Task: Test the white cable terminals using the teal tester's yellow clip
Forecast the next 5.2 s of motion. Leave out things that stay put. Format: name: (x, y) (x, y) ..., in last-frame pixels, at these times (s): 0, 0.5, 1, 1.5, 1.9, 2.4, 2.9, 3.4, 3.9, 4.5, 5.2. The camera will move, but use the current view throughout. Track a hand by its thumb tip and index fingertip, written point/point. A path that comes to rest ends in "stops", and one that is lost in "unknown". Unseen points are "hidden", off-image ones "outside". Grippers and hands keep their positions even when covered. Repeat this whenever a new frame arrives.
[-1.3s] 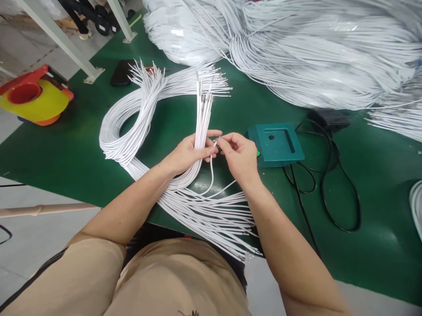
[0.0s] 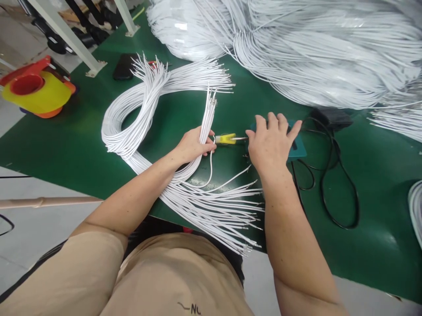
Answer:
left hand: (215, 148)/(213, 137) (215, 142)/(213, 135) (220, 145)/(221, 136) (220, 145)/(221, 142) (218, 148)/(212, 140) (223, 150)/(213, 142) (220, 145)/(213, 136) (219, 146)/(223, 134) (220, 146)/(222, 134) (219, 146)/(223, 127) (216, 144)/(215, 131)
right hand: (251, 130)/(254, 118) (202, 165)/(204, 167) (227, 134)/(221, 139) (220, 135)/(221, 140) (216, 136)/(218, 138) (224, 127)/(223, 137) (224, 128)/(219, 135) (222, 139)/(226, 142) (223, 135)/(220, 135) (220, 137)/(218, 139) (236, 137)/(230, 139)

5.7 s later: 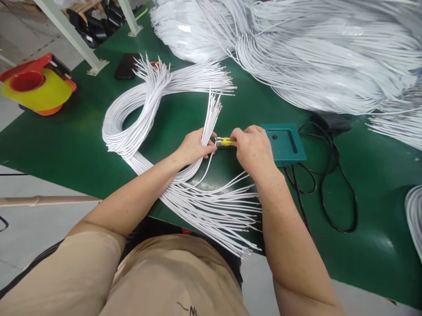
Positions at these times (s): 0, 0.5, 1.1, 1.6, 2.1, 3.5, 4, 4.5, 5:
left hand: (216, 149)/(215, 137) (214, 147)/(214, 134) (217, 143)/(218, 136) (222, 146)/(222, 143) (229, 148)/(220, 135) (227, 151)/(218, 138) (227, 150)/(227, 131) (226, 152)/(228, 138) (223, 150)/(227, 135)
right hand: (238, 139)/(230, 140) (248, 133)/(251, 120) (210, 172)/(215, 183) (231, 125)/(233, 130) (226, 137)/(226, 140) (233, 130)/(228, 145) (227, 140)/(224, 141) (228, 146)/(228, 148) (227, 141)/(222, 147)

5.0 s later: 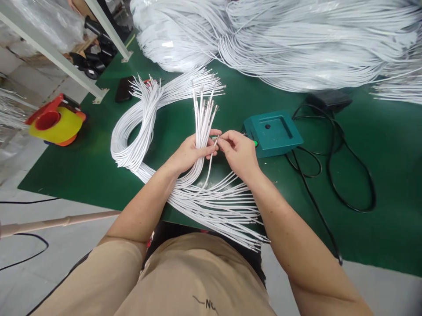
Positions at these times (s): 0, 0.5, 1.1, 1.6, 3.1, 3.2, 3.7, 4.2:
left hand: (217, 148)/(220, 134) (213, 147)/(211, 135) (213, 148)/(212, 137) (212, 144)/(210, 136) (220, 148)/(209, 143) stops
right hand: (220, 139)/(217, 146) (232, 137)/(229, 136) (237, 130)/(237, 123) (218, 146)/(215, 143) (218, 136)/(225, 144) (221, 132)/(226, 142) (222, 126)/(217, 138) (216, 133)/(218, 139)

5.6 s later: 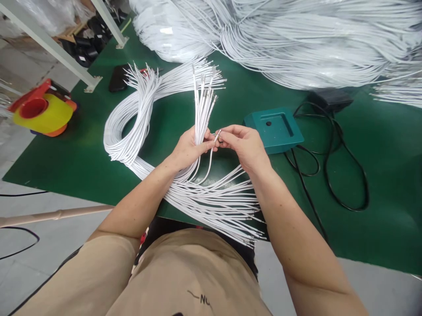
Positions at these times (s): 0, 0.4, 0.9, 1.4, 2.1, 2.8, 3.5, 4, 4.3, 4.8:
left hand: (217, 143)/(208, 138) (217, 142)/(209, 134) (216, 144)/(217, 129) (213, 144)/(211, 130) (210, 144)/(209, 130) (213, 141)/(215, 131) (218, 142)/(207, 137) (222, 146)/(209, 141) (219, 143)/(209, 136) (218, 143)/(220, 129)
right hand: (219, 134)/(218, 135) (222, 127)/(218, 131) (221, 134)/(217, 137) (231, 131)/(228, 134) (246, 122)/(246, 109) (213, 152)/(215, 162) (217, 132)/(220, 139) (218, 125)/(223, 141) (220, 127)/(222, 139) (220, 135)/(217, 138)

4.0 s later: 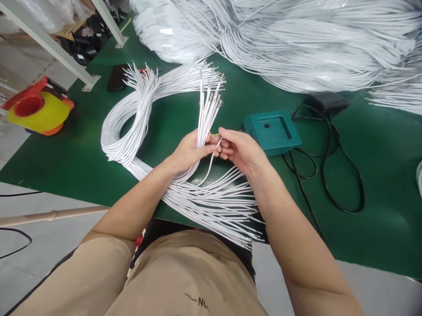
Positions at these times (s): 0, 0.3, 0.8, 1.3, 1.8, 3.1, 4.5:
bundle of white cables: (201, 139) (199, 137) (199, 137) (199, 138) (198, 136) (194, 134) (198, 136)
left hand: (220, 148)/(208, 142) (218, 145)/(208, 138) (216, 144)/(219, 130) (216, 145)/(219, 132) (214, 144)/(213, 131) (209, 143)/(207, 132) (217, 146)/(205, 140)
right hand: (217, 127)/(222, 142) (219, 129)/(221, 140) (219, 136)/(216, 140) (219, 138)/(220, 142) (220, 136)/(216, 142) (233, 131)/(231, 121) (216, 126)/(221, 128)

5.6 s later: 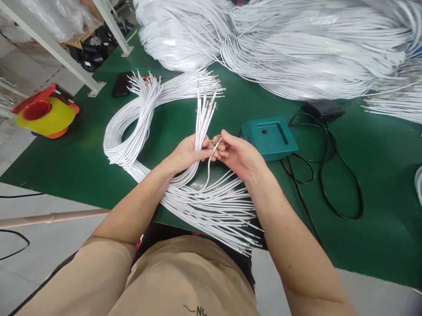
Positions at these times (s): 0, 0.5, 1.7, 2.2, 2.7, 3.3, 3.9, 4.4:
left hand: (217, 153)/(203, 147) (215, 151)/(215, 131) (213, 149)/(211, 133) (212, 150)/(212, 134) (208, 150)/(208, 136) (209, 153)/(208, 139) (208, 148)/(207, 137) (211, 147)/(214, 137)
right hand: (220, 129)/(216, 141) (217, 137)/(215, 139) (218, 143)/(210, 138) (219, 135)/(215, 138) (224, 138)/(219, 138) (228, 137)/(220, 137) (208, 155)/(204, 157) (215, 148)/(213, 157)

